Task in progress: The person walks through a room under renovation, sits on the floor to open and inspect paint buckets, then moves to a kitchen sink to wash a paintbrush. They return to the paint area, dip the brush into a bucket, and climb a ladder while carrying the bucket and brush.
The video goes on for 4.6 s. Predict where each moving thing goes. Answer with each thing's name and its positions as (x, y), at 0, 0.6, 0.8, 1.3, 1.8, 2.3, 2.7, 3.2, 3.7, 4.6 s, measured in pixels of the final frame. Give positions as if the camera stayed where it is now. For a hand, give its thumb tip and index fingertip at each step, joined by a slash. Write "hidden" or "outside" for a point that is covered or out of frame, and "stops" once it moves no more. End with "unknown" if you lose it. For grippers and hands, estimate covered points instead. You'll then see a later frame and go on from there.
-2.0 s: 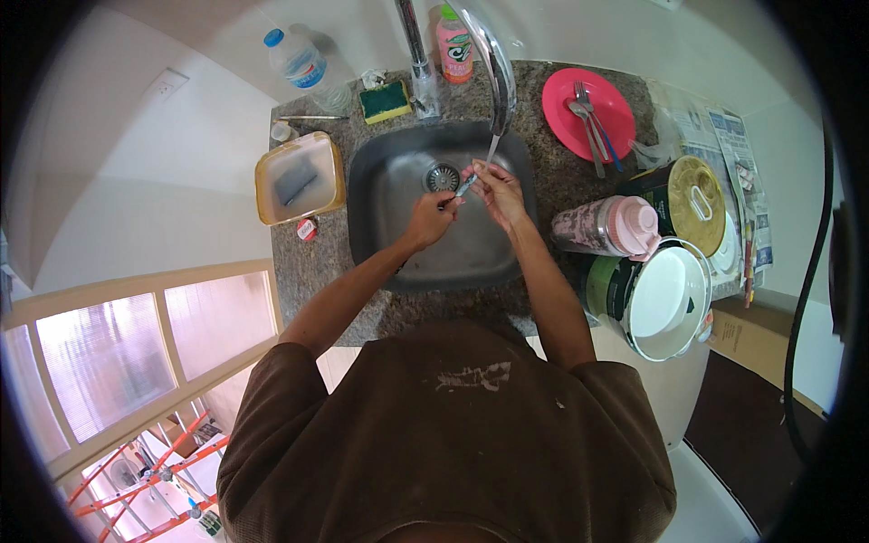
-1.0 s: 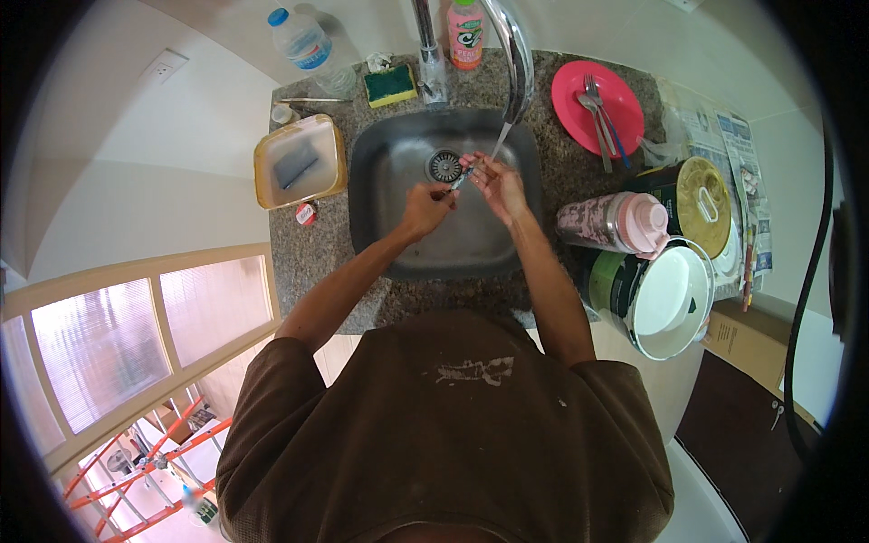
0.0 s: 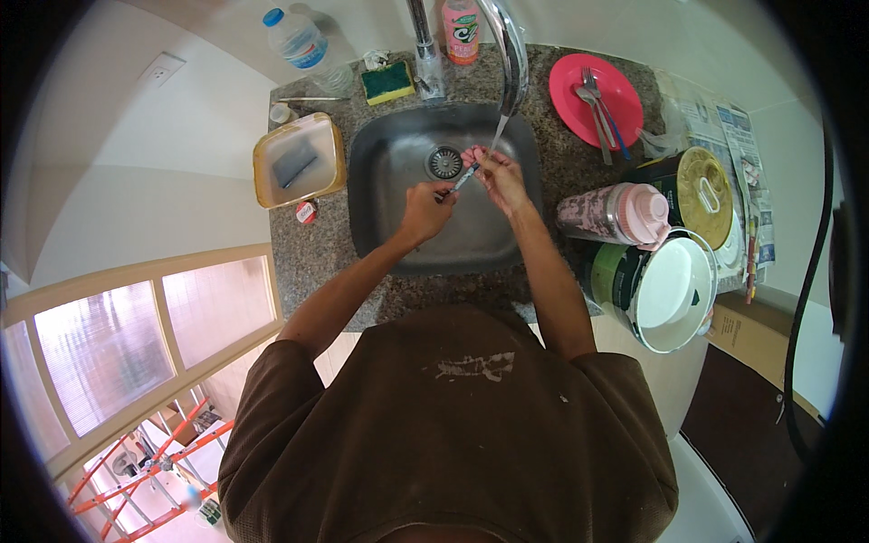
thin black paint-stained paintbrush: (443, 197) (439, 196) (439, 197) (432, 196) (415, 203) (414, 204) (414, 205) (415, 208) (414, 208) (472, 191)
left hand: (453, 194)/(454, 187) (450, 192)/(450, 183) (453, 192)/(452, 182) (442, 194)/(443, 182) (425, 199)/(427, 186) (424, 201)/(427, 189) (426, 203)/(427, 191) (427, 204)/(429, 191) (427, 204)/(428, 192) (480, 184)/(481, 184)
right hand: (480, 150)/(473, 146) (491, 144)/(476, 146) (482, 150)/(476, 153) (485, 151)/(475, 146) (493, 152)/(491, 150) (495, 150)/(493, 148) (494, 148)/(493, 145) (494, 148)/(493, 143) (498, 140)/(492, 147) (495, 133)/(478, 134)

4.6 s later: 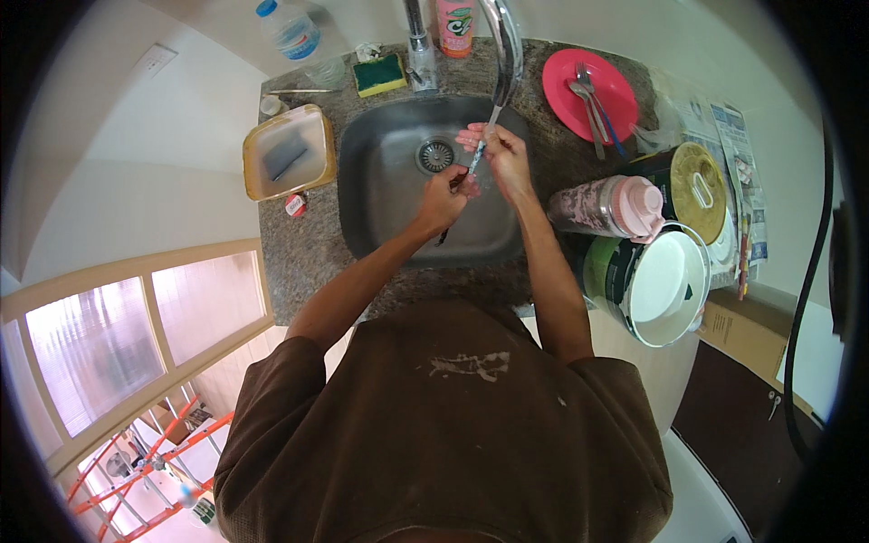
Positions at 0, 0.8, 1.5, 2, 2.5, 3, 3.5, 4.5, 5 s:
thin black paint-stained paintbrush: (464, 183) (471, 177) (477, 165) (466, 184) (444, 194) (451, 192) (434, 208) (430, 216) (429, 188)
left hand: (473, 176)/(474, 177) (490, 155)/(485, 152) (504, 143)/(501, 134) (477, 170)/(473, 163) (457, 180)/(454, 182) (464, 176)/(460, 179) (462, 172)/(463, 184) (459, 178)/(463, 187) (451, 176)/(447, 175)
right hand: (489, 126)/(471, 127) (482, 131)/(475, 126) (468, 115)/(476, 130) (481, 142)/(477, 140) (478, 143)/(466, 149) (483, 140)/(476, 142) (477, 145)/(473, 147) (477, 150)/(467, 151) (488, 144)/(474, 144)

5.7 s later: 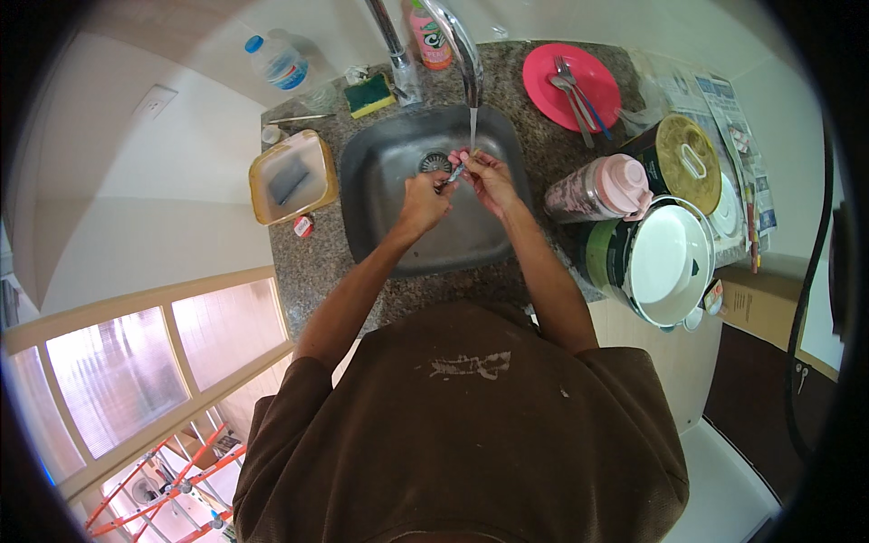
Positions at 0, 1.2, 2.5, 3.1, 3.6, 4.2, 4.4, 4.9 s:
thin black paint-stained paintbrush: (434, 195) (435, 194) (479, 184) (475, 176) (484, 176) (437, 173) (420, 181) (407, 213)
left hand: (456, 184)/(452, 179) (450, 183)/(458, 190) (487, 99)/(481, 125) (438, 140)/(436, 159) (397, 93)/(391, 91) (432, 169)/(432, 191) (419, 182)/(416, 203) (406, 214)/(400, 236)
right hand: (465, 154)/(462, 151) (471, 150)/(469, 148) (505, 134)/(504, 131) (458, 103)/(456, 117) (466, 113)/(469, 141) (500, 117)/(479, 120) (473, 133)/(454, 136) (439, 154)/(435, 156)

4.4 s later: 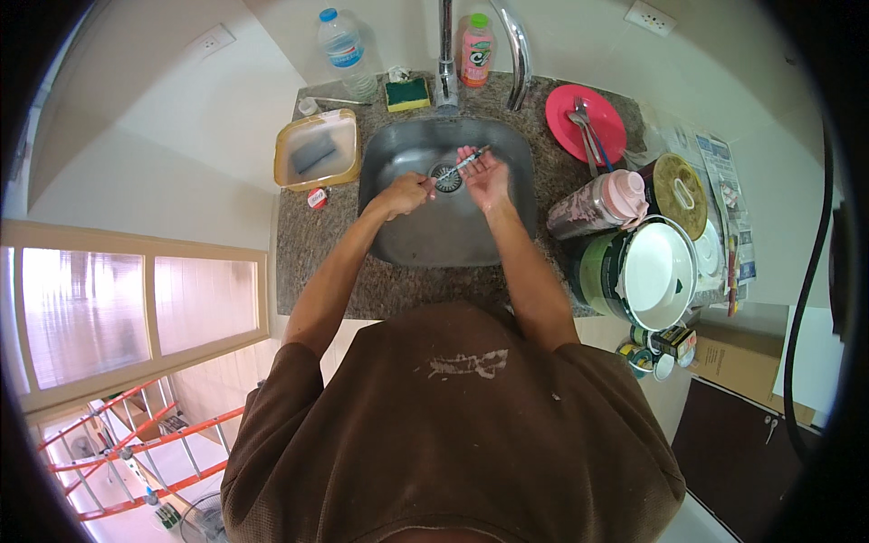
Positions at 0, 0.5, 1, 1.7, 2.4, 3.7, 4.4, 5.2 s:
thin black paint-stained paintbrush: (436, 181) (418, 207) (405, 219) (358, 222) (398, 218) (375, 256) (364, 362) (221, 385)
left hand: (437, 179)/(430, 200) (420, 205)/(408, 227) (407, 217)/(396, 238) (361, 224)/(356, 225) (412, 221)/(414, 223) (402, 280)/(387, 253) (410, 374)/(418, 364) (312, 408)/(308, 401)
right hand: (491, 149)/(474, 148) (458, 161)/(453, 163) (443, 166)/(441, 167) (474, 184)/(474, 178) (432, 185)/(433, 192) (344, 237)/(333, 241) (378, 274)/(357, 238) (229, 391)/(232, 385)

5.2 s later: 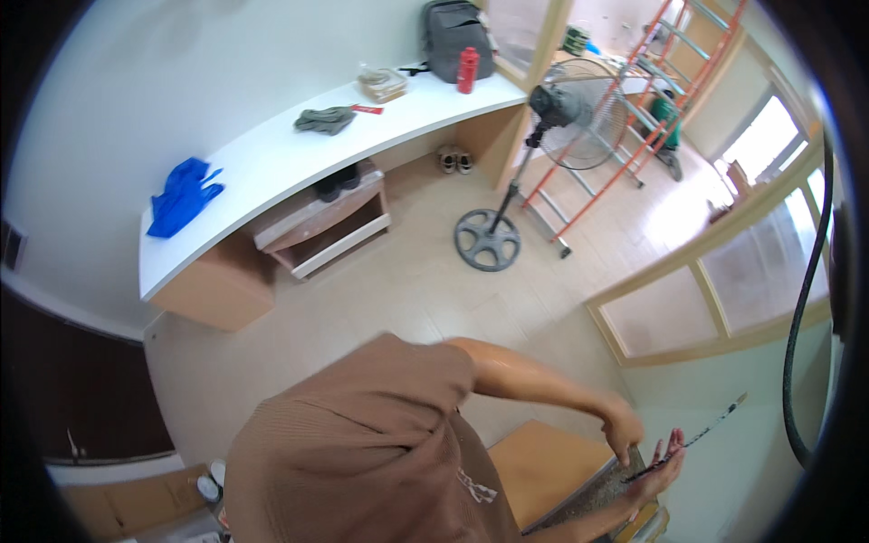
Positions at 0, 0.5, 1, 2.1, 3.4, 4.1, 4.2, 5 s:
thin black paint-stained paintbrush: (687, 444) (597, 448) (538, 443) hidden (387, 537) outside outside outside
left hand: (614, 461)/(612, 446) (287, 423)/(285, 422) (370, 346)/(368, 333) (422, 310)/(420, 308) (415, 407)/(412, 403) outside outside outside
right hand: (682, 451)/(676, 435) (573, 441)/(576, 447) (540, 448)/(537, 453) (230, 469)/(229, 469) (357, 542)/(354, 531) outside outside outside

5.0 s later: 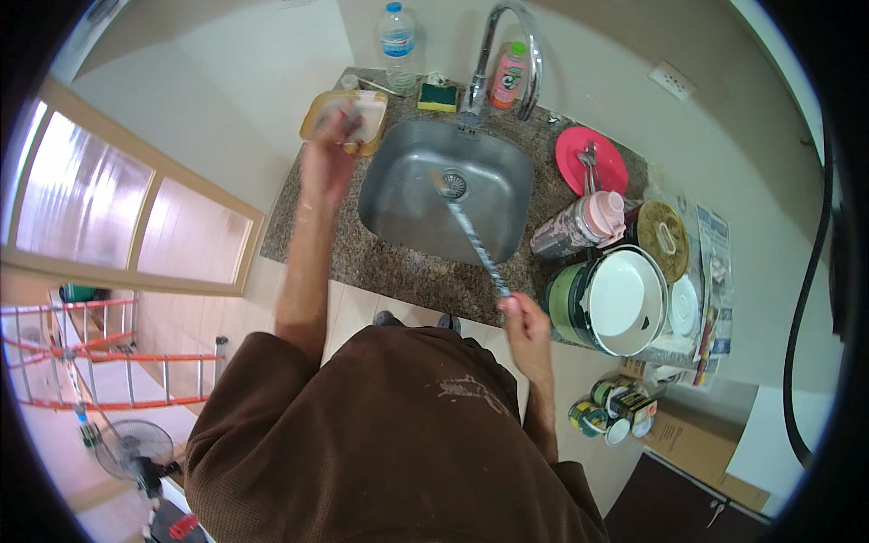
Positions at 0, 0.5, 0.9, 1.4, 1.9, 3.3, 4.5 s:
thin black paint-stained paintbrush: (474, 240) (541, 196) (455, 188) (423, 187) (229, 391) outside outside
left hand: (347, 113)/(362, 105) (430, 189)/(428, 172) (275, 292)/(274, 285) (368, 461)/(371, 461) (324, 465)/(323, 462) (401, 517)/(408, 515) outside
right hand: (508, 301)/(501, 306) (531, 260)/(527, 261) (486, 203)/(487, 205) (465, 199)/(464, 199) (247, 386)/(246, 379) outside outside

